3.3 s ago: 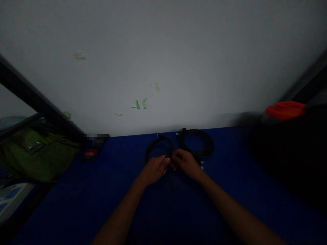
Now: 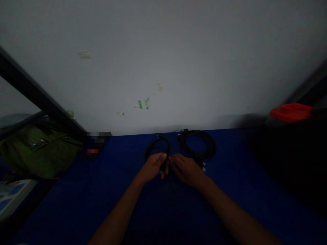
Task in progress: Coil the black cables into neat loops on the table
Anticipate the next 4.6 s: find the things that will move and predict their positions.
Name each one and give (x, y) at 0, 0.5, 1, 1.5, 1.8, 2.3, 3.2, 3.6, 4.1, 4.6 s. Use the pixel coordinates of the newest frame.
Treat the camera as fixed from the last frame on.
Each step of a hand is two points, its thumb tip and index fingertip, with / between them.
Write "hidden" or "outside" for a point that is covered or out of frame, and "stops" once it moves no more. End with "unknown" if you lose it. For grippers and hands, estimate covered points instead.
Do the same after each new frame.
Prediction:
coiled thick black cable: (157, 152) (158, 153) (157, 152) (157, 152) (158, 152) (157, 152) (157, 152) (147, 149) (134, 149) (133, 149)
loosely coiled black cable: (198, 144) (198, 144) (198, 144) (198, 144) (198, 144) (198, 144) (198, 144) (200, 143) (200, 144) (202, 136)
left hand: (167, 153)/(168, 165) (170, 156)/(169, 164) (169, 156)/(168, 162) (169, 155)/(167, 162) (170, 157)/(168, 163) (169, 155)/(168, 162) (170, 157)/(168, 164) (160, 150)/(159, 157) (145, 144)/(141, 153) (148, 143)/(145, 146)
right hand: (172, 165)/(167, 163) (170, 160)/(172, 165) (172, 158)/(172, 163) (170, 161)/(170, 162) (169, 162)/(170, 164) (174, 160)/(171, 158) (169, 162)/(171, 164) (182, 150)/(184, 141) (190, 145)/(190, 147) (194, 139)/(195, 139)

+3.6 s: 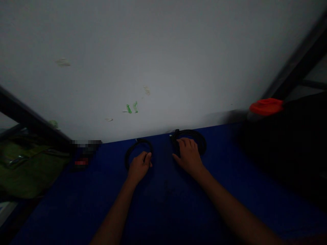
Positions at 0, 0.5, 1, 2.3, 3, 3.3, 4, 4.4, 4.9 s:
coiled thick black cable: (139, 154) (126, 155) (124, 156) hidden (122, 156) stops
loosely coiled black cable: (190, 142) (190, 143) (190, 135) (158, 155) (157, 156) (153, 150) stops
left hand: (152, 153)/(152, 160) (137, 149)/(133, 159) (139, 148)/(137, 151) unknown
right hand: (174, 151)/(175, 142) (181, 145)/(181, 147) (184, 139)/(185, 139) (166, 158)/(171, 164) (168, 162)/(167, 162) (168, 160)/(167, 155) (167, 180)/(165, 182) (169, 176)/(165, 175) (168, 169)/(169, 166)

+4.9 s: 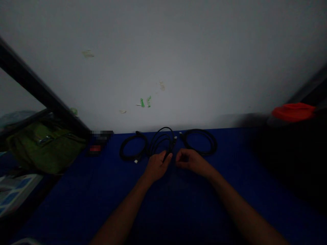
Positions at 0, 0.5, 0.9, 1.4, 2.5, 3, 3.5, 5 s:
left hand: (171, 154)/(169, 161) (171, 153)/(171, 162) (173, 156)/(170, 162) (171, 154)/(171, 155) (173, 160)/(171, 161) (171, 152)/(173, 160) (174, 160)/(171, 160) (171, 161)/(172, 163)
right hand: (177, 165)/(178, 162) (176, 154)/(178, 154) (176, 155)/(178, 155) (175, 156)/(175, 154) (176, 158)/(173, 160) (175, 159)/(174, 160) (176, 160)/(175, 159) (173, 158)/(170, 157)

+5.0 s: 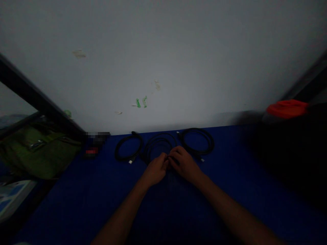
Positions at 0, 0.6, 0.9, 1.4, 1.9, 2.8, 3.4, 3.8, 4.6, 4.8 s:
left hand: (169, 161)/(169, 163) (169, 159)/(168, 167) (169, 158)/(167, 168) (169, 157)/(166, 168) (169, 158)/(166, 166) (169, 154)/(167, 160) stops

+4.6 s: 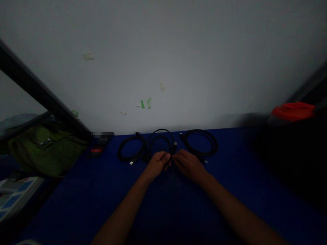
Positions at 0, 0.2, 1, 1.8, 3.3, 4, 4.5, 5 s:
loosely coiled black cable: (161, 146) (161, 145) (160, 145) (160, 146) (161, 146) (163, 147) (171, 150) (162, 149)
left hand: (172, 153)/(169, 162) (172, 154)/(170, 162) (173, 155)/(170, 161) (173, 155)/(170, 161) (173, 155)/(171, 160) (171, 153)/(172, 149) (174, 167)/(169, 165) (168, 157)/(162, 162)
right hand: (175, 160)/(171, 160) (175, 160)/(171, 161) (175, 161)/(174, 163) (173, 159)/(172, 159) (172, 160)/(173, 162) (173, 152)/(175, 158) (185, 143)/(185, 149) (177, 165)/(176, 162)

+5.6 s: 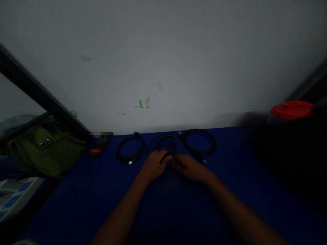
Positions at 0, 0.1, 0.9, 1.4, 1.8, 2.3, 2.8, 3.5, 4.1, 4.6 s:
right hand: (175, 166)/(175, 168) (172, 162)/(174, 164) (171, 157)/(173, 157) (172, 158)/(173, 158) (173, 160)/(173, 159) (173, 162)/(173, 160) (171, 161)/(174, 162) (173, 156)/(172, 158) (173, 155)/(174, 159) (172, 151)/(174, 158)

